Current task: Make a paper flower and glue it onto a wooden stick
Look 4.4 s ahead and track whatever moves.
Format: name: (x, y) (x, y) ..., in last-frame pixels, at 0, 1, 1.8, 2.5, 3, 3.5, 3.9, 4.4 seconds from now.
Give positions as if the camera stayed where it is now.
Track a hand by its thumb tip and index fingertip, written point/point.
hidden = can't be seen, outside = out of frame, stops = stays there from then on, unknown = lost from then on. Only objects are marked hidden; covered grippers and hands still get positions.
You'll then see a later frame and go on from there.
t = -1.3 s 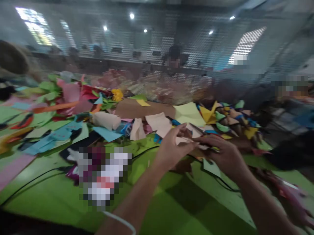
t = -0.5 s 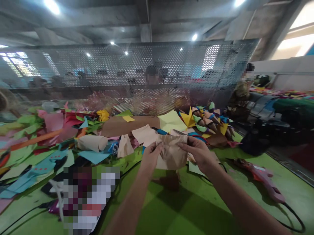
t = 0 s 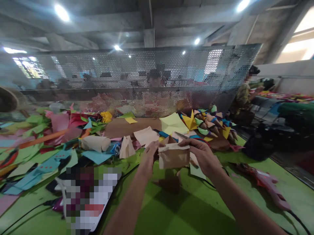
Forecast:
beige paper sheet: (174, 157) (174, 155) (172, 152) (173, 149) (178, 152) (177, 146) (184, 144) (194, 139)
brown paper cone: (170, 182) (170, 182) (170, 182) (170, 182) (170, 182) (170, 182) (170, 182) (168, 167)
left hand: (161, 144)/(162, 146) (163, 146)/(164, 147) (166, 149)/(166, 145) (167, 154)/(169, 147) (172, 154)/(172, 151) (174, 153)/(174, 155) (176, 180)/(171, 169) (170, 178)/(171, 170)

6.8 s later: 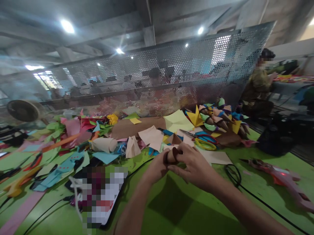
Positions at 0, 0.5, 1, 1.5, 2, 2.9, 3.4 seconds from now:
brown paper cone: (171, 156) (168, 152) (171, 156) (170, 155) (170, 153) (171, 154) (176, 148)
left hand: (174, 167)/(177, 157) (178, 160)/(175, 152) unknown
right hand: (169, 166)/(172, 164) (173, 161)/(169, 155) (172, 166)/(171, 166) (171, 167)/(169, 164) (172, 163)/(169, 161) (171, 165)/(167, 160) (177, 151)/(179, 151)

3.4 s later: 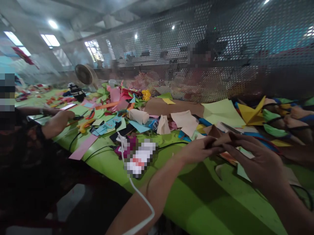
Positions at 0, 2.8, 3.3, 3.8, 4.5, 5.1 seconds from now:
brown paper cone: (222, 140) (224, 144) (221, 144) (218, 144) (213, 144) (196, 128)

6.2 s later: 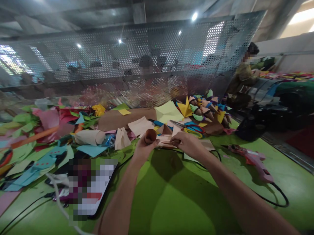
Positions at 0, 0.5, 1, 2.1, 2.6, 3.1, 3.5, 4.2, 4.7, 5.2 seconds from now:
brown paper cone: (150, 136) (149, 136) (149, 137) (154, 137) (168, 157) (167, 155) stops
creased beige paper scrap: (122, 138) (122, 138) (122, 138) (122, 138) (122, 139) (125, 124) (138, 129) (154, 134) (168, 138) (186, 138)
left hand: (162, 139)/(156, 138) (159, 139)/(154, 138) (160, 139)/(154, 138) (162, 144)/(157, 140) (169, 157)/(166, 145) unknown
right hand: (176, 143)/(171, 143) (175, 142)/(170, 142) (177, 134)/(174, 135) (183, 129)/(180, 128) (130, 139)/(121, 137) (125, 121)/(126, 116) (137, 145)/(129, 130) (145, 129)/(143, 119) (171, 146)/(168, 138) (183, 140)/(185, 135)

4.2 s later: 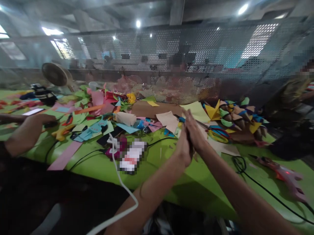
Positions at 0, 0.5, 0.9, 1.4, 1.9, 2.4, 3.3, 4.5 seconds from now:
brown paper cone: (189, 149) (189, 149) (187, 149) (190, 142) (190, 148) (193, 148) (192, 144) (189, 145)
creased beige paper scrap: (186, 126) (200, 133) (220, 136) (220, 143) (206, 148) (205, 144) hidden hidden
left hand: (185, 123)/(197, 120) (190, 120)/(194, 117) (188, 154)/(190, 148) (196, 148)/(194, 140) (199, 155)/(199, 148) (206, 155)/(200, 150) (200, 152)/(196, 143) (195, 152)/(191, 147)
right hand: (184, 119)/(179, 111) (204, 138)/(202, 131) (216, 136)/(217, 132) (214, 147)/(215, 141) (200, 151)/(196, 149) (207, 148)/(204, 146) (202, 152)/(197, 144) (199, 155)/(195, 150)

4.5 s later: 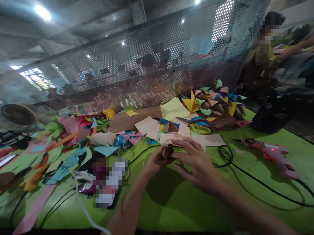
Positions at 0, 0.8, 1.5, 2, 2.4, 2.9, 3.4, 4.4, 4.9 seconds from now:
brown paper cone: (167, 152) (170, 155) (170, 154) (161, 160) stops
beige paper square: (148, 127) (148, 127) (145, 126) (146, 119) (157, 131) (160, 137) (158, 138) (162, 136) (164, 142)
left hand: (175, 158)/(171, 152) (177, 162)/(178, 151) (174, 160)/(171, 150) (164, 144)/(161, 139) (156, 139)/(152, 127) (155, 139)/(157, 139) (150, 137)/(151, 135) (158, 140)/(159, 142) (157, 140)/(159, 141)
right hand: (177, 162)/(171, 158) (173, 162)/(170, 159) (145, 133)/(145, 129) (144, 113)/(146, 114) (149, 128)/(154, 131) (154, 132)/(157, 123) (156, 137)/(160, 138) (158, 136)/(163, 135) (157, 142)/(160, 139)

